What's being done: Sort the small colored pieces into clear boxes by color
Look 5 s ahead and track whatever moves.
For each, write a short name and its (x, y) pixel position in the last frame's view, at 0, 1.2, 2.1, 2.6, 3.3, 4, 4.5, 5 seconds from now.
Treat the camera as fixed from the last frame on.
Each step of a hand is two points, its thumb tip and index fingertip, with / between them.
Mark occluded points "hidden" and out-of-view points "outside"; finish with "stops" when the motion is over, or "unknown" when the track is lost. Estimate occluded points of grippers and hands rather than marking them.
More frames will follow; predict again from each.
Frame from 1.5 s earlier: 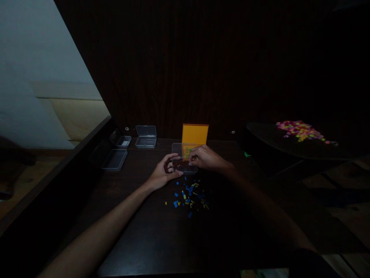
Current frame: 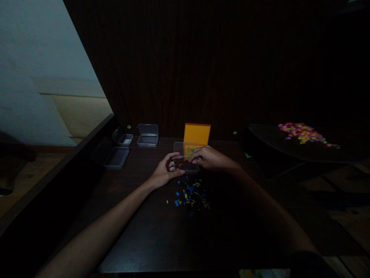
small dark red piece: hidden hidden hidden hidden hidden hidden (197, 195) (199, 170)
right hand: (194, 162)/(188, 164) (195, 162)/(192, 164) (193, 164)/(191, 165) (195, 162)/(188, 165) (197, 183)/(192, 183) (197, 205)/(196, 203) (199, 200)/(198, 200) (199, 173)/(199, 170)

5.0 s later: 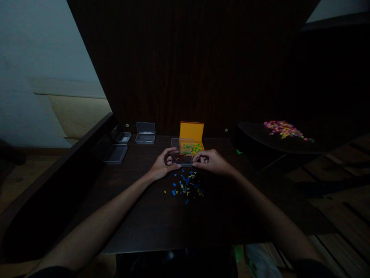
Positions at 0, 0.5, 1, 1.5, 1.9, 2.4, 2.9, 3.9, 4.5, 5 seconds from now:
small dark red piece: (194, 162) (188, 158) (186, 156) hidden hidden hidden hidden hidden hidden hidden
right hand: (193, 165)/(193, 163) (190, 160)/(188, 161) (190, 157)/(187, 157) (190, 158)/(187, 159) (191, 161)/(187, 161) (193, 158)/(188, 157) (192, 156)/(189, 157) (192, 157)/(188, 158) (190, 181)/(186, 184) (184, 181)/(183, 183)

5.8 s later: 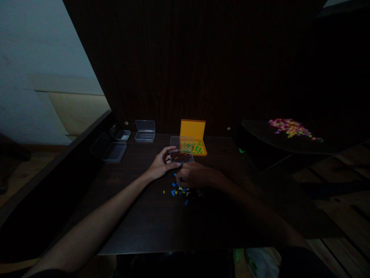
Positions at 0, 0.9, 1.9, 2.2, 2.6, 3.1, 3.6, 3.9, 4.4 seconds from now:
small dark red piece: (177, 181) (192, 157) hidden hidden hidden hidden hidden hidden hidden
right hand: (182, 184)/(181, 185) (194, 157)/(191, 158) (193, 160)/(192, 161) (193, 161)/(191, 161) (192, 162)/(192, 161) (191, 159)/(190, 160) stops

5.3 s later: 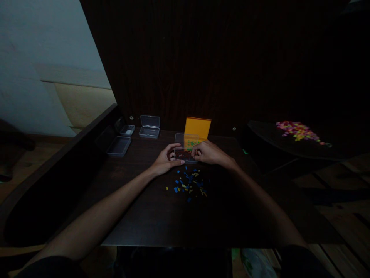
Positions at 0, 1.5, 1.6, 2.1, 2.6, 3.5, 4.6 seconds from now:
right hand: (196, 157)/(192, 158) (196, 156)/(191, 158) (196, 158)/(191, 159) (192, 179)/(186, 183) (189, 181)/(184, 185) (190, 183)/(188, 184) (187, 183)/(188, 183)

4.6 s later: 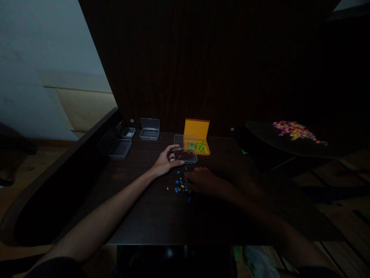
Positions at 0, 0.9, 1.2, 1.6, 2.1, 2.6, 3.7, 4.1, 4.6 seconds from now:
small dark red piece: hidden (190, 184) (191, 170) (191, 156) (189, 156) hidden hidden hidden hidden
small dark red piece: hidden hidden hidden hidden hidden hidden hidden (181, 182) (189, 156)
right hand: (187, 183)/(188, 183) (191, 183)/(189, 183) (193, 173)/(192, 174) (193, 158)/(192, 161) (193, 158)/(190, 161) (195, 158)/(190, 160) (185, 182)/(183, 185) (186, 184)/(184, 186) (191, 159)/(189, 159)

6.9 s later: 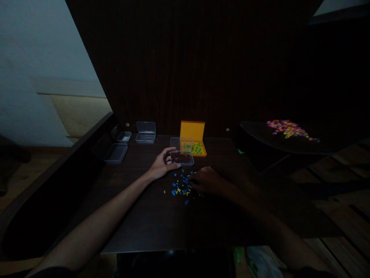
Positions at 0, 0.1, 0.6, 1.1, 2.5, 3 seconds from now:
small dark red piece: hidden (190, 181) (182, 160) hidden hidden hidden
small dark red piece: hidden hidden hidden hidden (195, 192) (192, 160)
right hand: (191, 184)/(190, 183) (192, 183)/(190, 183) (186, 161)/(182, 162) (186, 162)/(180, 162) (199, 196)/(194, 196) (195, 163)/(192, 162)

